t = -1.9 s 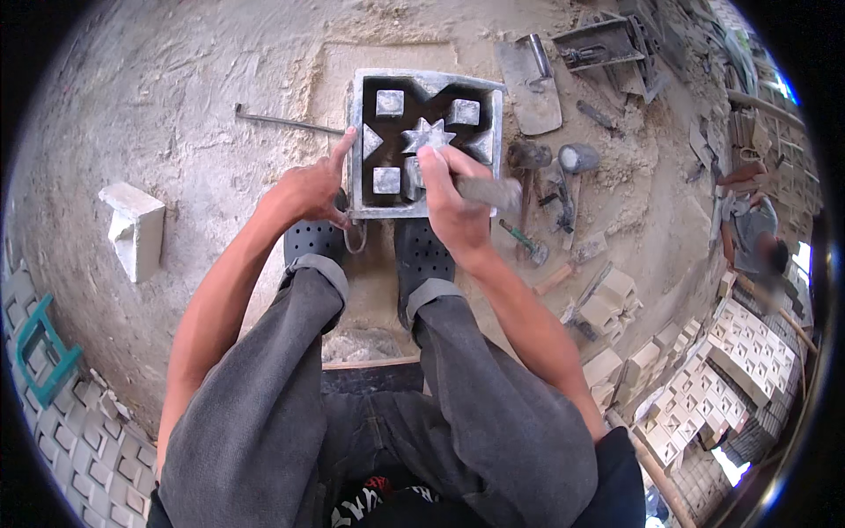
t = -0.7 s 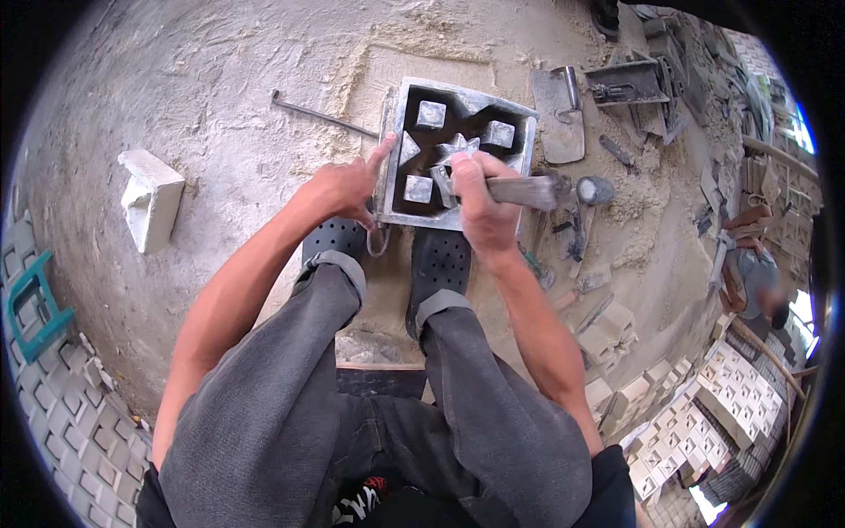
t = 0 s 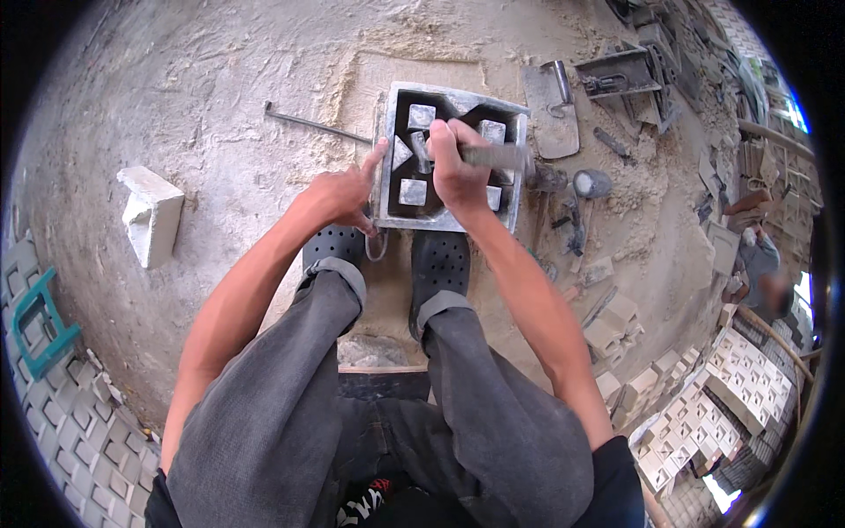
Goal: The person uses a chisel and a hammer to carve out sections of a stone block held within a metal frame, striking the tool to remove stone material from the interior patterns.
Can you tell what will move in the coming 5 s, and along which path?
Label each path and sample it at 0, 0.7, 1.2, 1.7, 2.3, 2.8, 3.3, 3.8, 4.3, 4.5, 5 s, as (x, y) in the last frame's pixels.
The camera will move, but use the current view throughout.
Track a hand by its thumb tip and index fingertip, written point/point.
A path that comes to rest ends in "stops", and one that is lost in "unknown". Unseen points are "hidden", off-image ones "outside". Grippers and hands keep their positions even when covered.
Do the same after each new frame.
long metal chisel-like tamping tool: (465, 154) (468, 165) (474, 129) (471, 120) (477, 105) (475, 112) (473, 116) (499, 107) (496, 103) (548, 91) (524, 107)
right hand: (437, 118)/(443, 154) (435, 128)/(441, 155) (447, 100)/(450, 137) (455, 85)/(452, 124) (548, 109)/(475, 126) (458, 64)/(480, 125) (461, 85)/(490, 127) (500, 58)/(501, 103) (493, 64)/(492, 96) (581, 43)/(561, 87) (517, 69)/(527, 115)

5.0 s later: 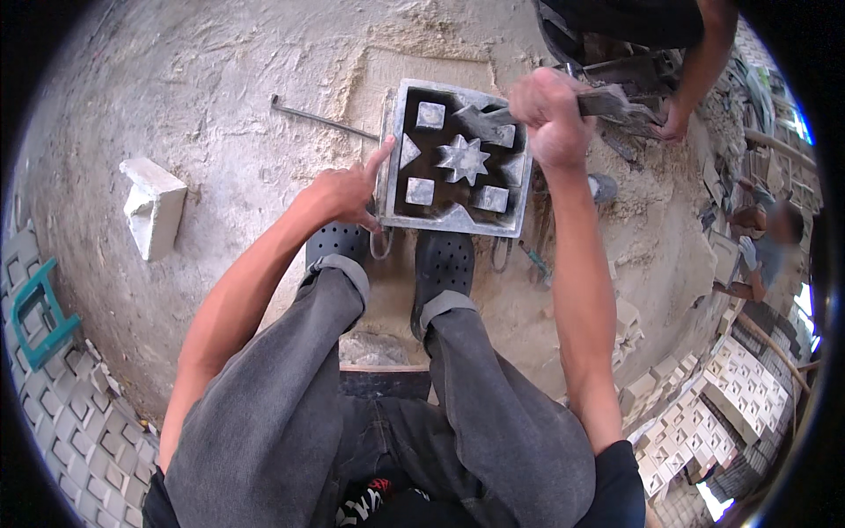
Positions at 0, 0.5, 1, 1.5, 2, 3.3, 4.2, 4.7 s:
long metal chisel-like tamping tool: (544, 108) (525, 111) (526, 116) (592, 137) (592, 142) (551, 123) (541, 126) (536, 112)
right hand: (538, 70)/(546, 117) (499, 78)/(520, 116) (524, 84)/(534, 123) (623, 97)/(607, 145) (619, 103)/(602, 144) (561, 82)/(560, 111) (554, 89)/(553, 128) (541, 91)/(545, 122)

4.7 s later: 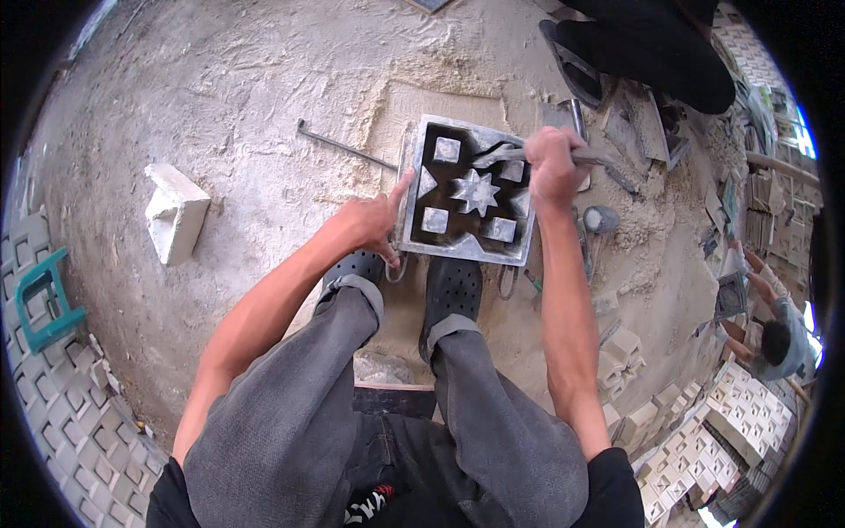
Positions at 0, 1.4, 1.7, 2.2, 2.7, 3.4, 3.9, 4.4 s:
long metal chisel-like tamping tool: (544, 153) (536, 127) (532, 121) (532, 137) (549, 128) (531, 91) (490, 95) (478, 115)
left hand: (394, 266)/(405, 172) (563, 132)/(556, 139) (555, 118)/(543, 142) (541, 104)/(527, 134) (567, 82)/(527, 112) (532, 40)/(512, 84) (457, 49)/(470, 92) (460, 109)/(464, 119)
right hand: (549, 133)/(552, 162) (593, 228)/(564, 193) (539, 217)/(535, 204) (610, 259)/(578, 216) (600, 267)/(560, 224) (524, 215)/(529, 207) stops

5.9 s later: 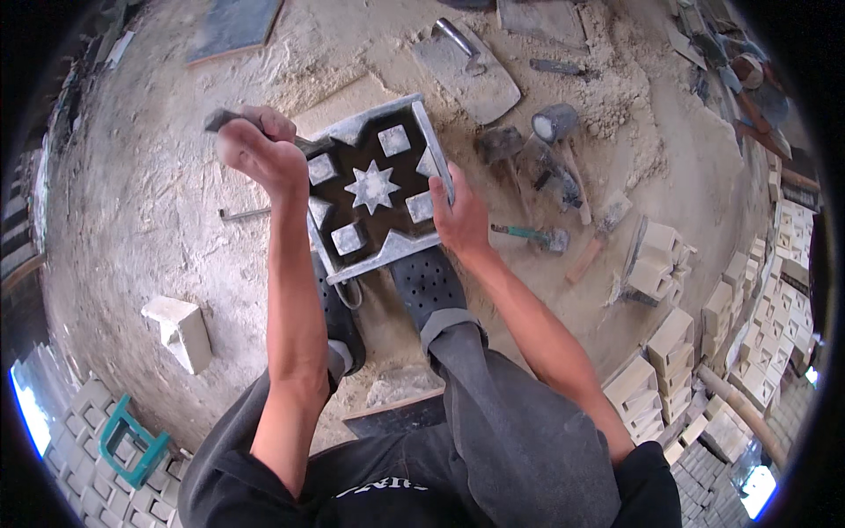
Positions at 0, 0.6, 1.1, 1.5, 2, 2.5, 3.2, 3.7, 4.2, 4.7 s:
long metal chisel-like tamping tool: (268, 132) (206, 159) (253, 186) (271, 165) (246, 182) (278, 181) (297, 207) (286, 217) (295, 187) (271, 188)
left hand: (213, 143)/(267, 139) (102, 214)/(190, 171) (198, 193)/(247, 190) (254, 123)/(272, 163) (225, 136)/(252, 180) (254, 135)/(281, 169) (216, 246)/(287, 198) (215, 280)/(285, 225) (246, 207)/(291, 191) (205, 222)/(271, 194)

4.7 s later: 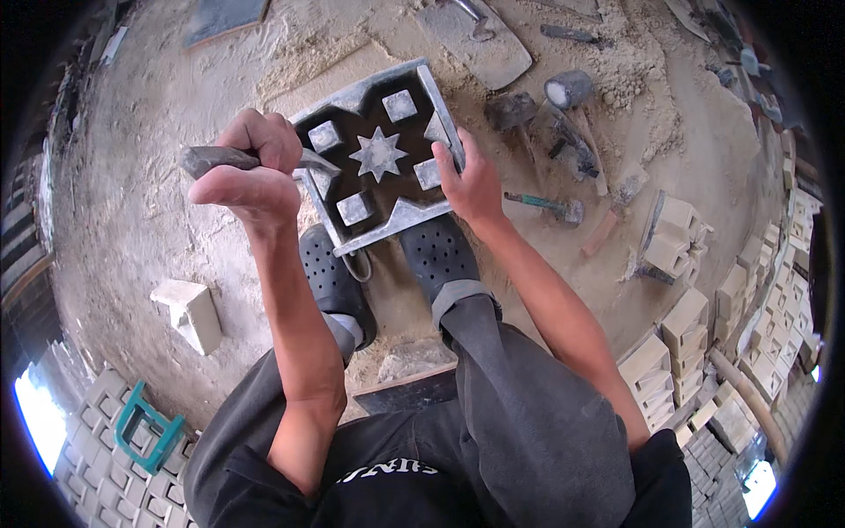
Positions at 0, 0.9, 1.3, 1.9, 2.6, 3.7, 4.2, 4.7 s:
long metal chisel-like tamping tool: (261, 160) (237, 177) (209, 189) (279, 172) (206, 196) (309, 113) (306, 109) (276, 120)
left hand: (190, 200)/(264, 167) (127, 254)/(216, 191) (115, 320)/(190, 220) (228, 212)/(279, 177) (104, 345)/(191, 214) (322, 65)/(321, 115) (318, 51)/(316, 109) (243, 48)/(288, 120)

